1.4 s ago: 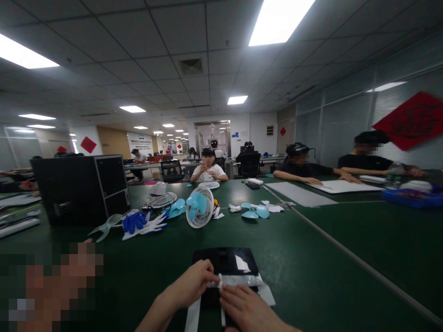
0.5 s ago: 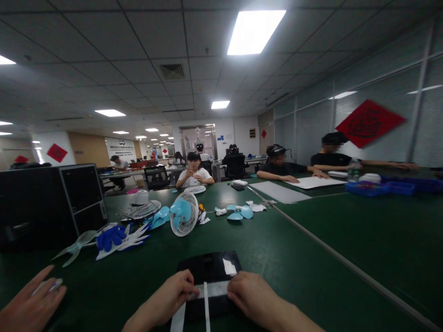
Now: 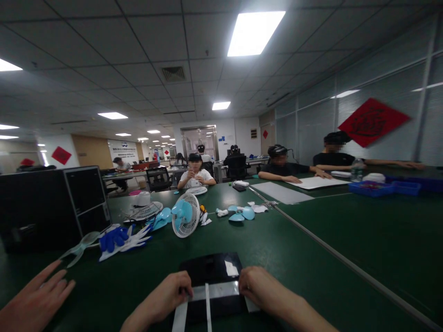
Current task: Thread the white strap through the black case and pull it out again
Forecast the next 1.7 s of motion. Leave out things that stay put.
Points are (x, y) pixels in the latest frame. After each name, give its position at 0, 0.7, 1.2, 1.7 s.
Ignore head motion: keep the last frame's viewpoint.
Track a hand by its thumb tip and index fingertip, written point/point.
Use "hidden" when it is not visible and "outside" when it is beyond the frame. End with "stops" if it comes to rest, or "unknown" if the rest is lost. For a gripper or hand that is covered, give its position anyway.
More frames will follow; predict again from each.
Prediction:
left hand: (184, 298)/(193, 301) (179, 303)/(190, 299) (171, 266)/(172, 266) (164, 267)/(160, 261)
right hand: (244, 290)/(240, 298) (248, 290)/(237, 296) (239, 276)/(232, 272) (212, 266)/(207, 261)

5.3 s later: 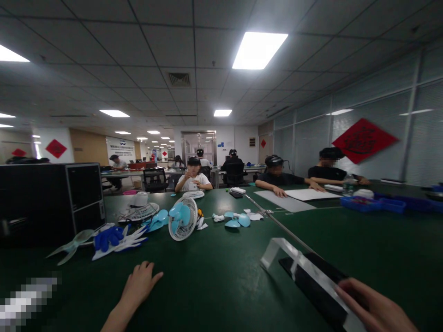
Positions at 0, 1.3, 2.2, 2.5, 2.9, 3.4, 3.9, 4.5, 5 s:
glossy black case: (324, 291) (331, 290) (235, 289) (202, 294) (203, 293) (208, 289) (208, 289) (207, 290) (207, 292)
white strap: (301, 259) (263, 245) (263, 245) (263, 245) (263, 245) (263, 245) (268, 240) (243, 221) (208, 260)
left hand: (160, 273)/(154, 265) (160, 272)/(154, 265) (162, 267)/(156, 260) (177, 270)/(175, 259) (186, 293)/(182, 265) (187, 286)/(183, 262) (187, 286)/(183, 263) (187, 281)/(183, 261) (182, 254)/(187, 265)
right hand: (333, 281)/(329, 288) (338, 277)/(340, 279) (236, 272)/(233, 268) (202, 270)/(200, 261) (232, 266)/(227, 255) (267, 257)/(268, 253) (280, 249)/(277, 252) (261, 239)/(258, 242) (240, 271)/(239, 276)

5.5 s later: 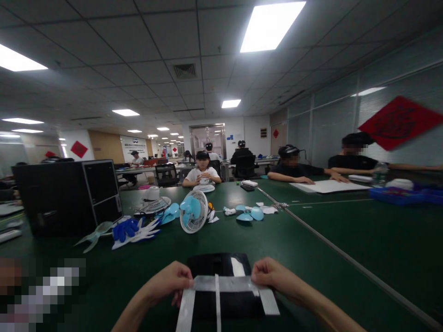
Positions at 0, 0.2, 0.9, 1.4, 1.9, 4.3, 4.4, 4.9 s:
left hand: (197, 283)/(192, 288) (197, 294)/(190, 298) (194, 292)/(190, 295) (195, 292)/(190, 295) (194, 291)/(204, 287) (192, 295)/(202, 296) (191, 295)/(201, 296) (194, 288)/(196, 289)
right hand: (251, 278)/(254, 283) (250, 284)/(253, 288) (249, 284)/(247, 287) (249, 283)/(247, 285) (249, 285)/(248, 283) (255, 293)/(249, 302) (257, 294)/(248, 301) (253, 286)/(248, 290)

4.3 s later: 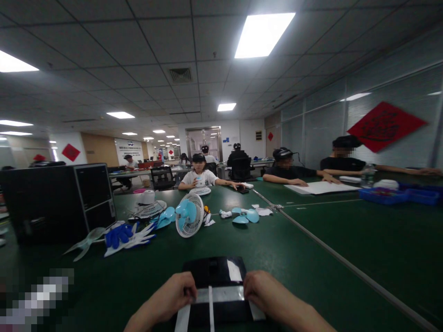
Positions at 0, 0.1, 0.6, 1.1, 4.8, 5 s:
glossy black case: (214, 291) (214, 291) (214, 291) (212, 291) (365, 304) (385, 316)
white strap: (213, 294) (212, 294) (211, 294) (210, 294) (283, 244) (280, 245)
left hand: (187, 301)/(197, 302) (186, 301)/(196, 302) (189, 294)/(191, 295) (169, 266)/(169, 259) (163, 272)/(158, 264) (163, 272)/(159, 264)
right hand: (251, 296)/(244, 305) (252, 297)/(244, 305) (248, 289)/(243, 294) (225, 273)/(215, 260) (286, 254)/(286, 246) (314, 262)/(312, 257)

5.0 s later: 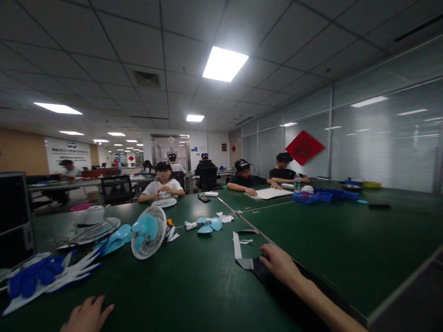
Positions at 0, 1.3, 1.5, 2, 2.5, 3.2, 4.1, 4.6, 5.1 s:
glossy black case: (305, 290) (202, 305) (186, 312) (179, 311) (181, 308) stops
white strap: (238, 251) (238, 251) (238, 251) (238, 251) (236, 248) (241, 242) (182, 283) (179, 296) (177, 311)
left hand: (110, 308)/(104, 300) (113, 302)/(107, 293) (130, 293)/(127, 283) (156, 316)/(155, 282) (155, 316)/(151, 284) (157, 312)/(151, 282) (138, 271)/(149, 280) (157, 300)/(152, 314) (152, 324)/outside
right hand: (262, 258)/(261, 253) (202, 281)/(200, 283) (184, 286)/(182, 283) (218, 264)/(214, 257) (237, 262)/(237, 255) (248, 250)/(247, 255) (220, 277)/(217, 283) (218, 293)/(214, 292) (213, 294)/(211, 295)

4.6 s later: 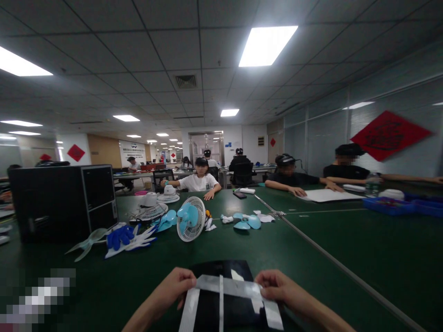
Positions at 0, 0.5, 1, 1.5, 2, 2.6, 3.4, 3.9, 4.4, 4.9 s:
white strap: (224, 285) (220, 297) stops
left hand: (201, 282)/(197, 292) (197, 301)/(191, 308) (195, 299)/(194, 308) (197, 299)/(201, 296) (205, 300)/(220, 304) (200, 301)/(219, 304) (199, 303)/(219, 307) (201, 302)/(205, 310) (193, 305)/(198, 305) (177, 272)/(177, 270)
right hand: (261, 295)/(255, 292) (253, 294)/(252, 294) (254, 295)/(251, 294) (254, 296)/(251, 292) (254, 290)/(251, 289) outside/(214, 312) outside/(219, 303) (254, 300)/(249, 310) (256, 299)/(253, 308) (251, 288)/(244, 283)

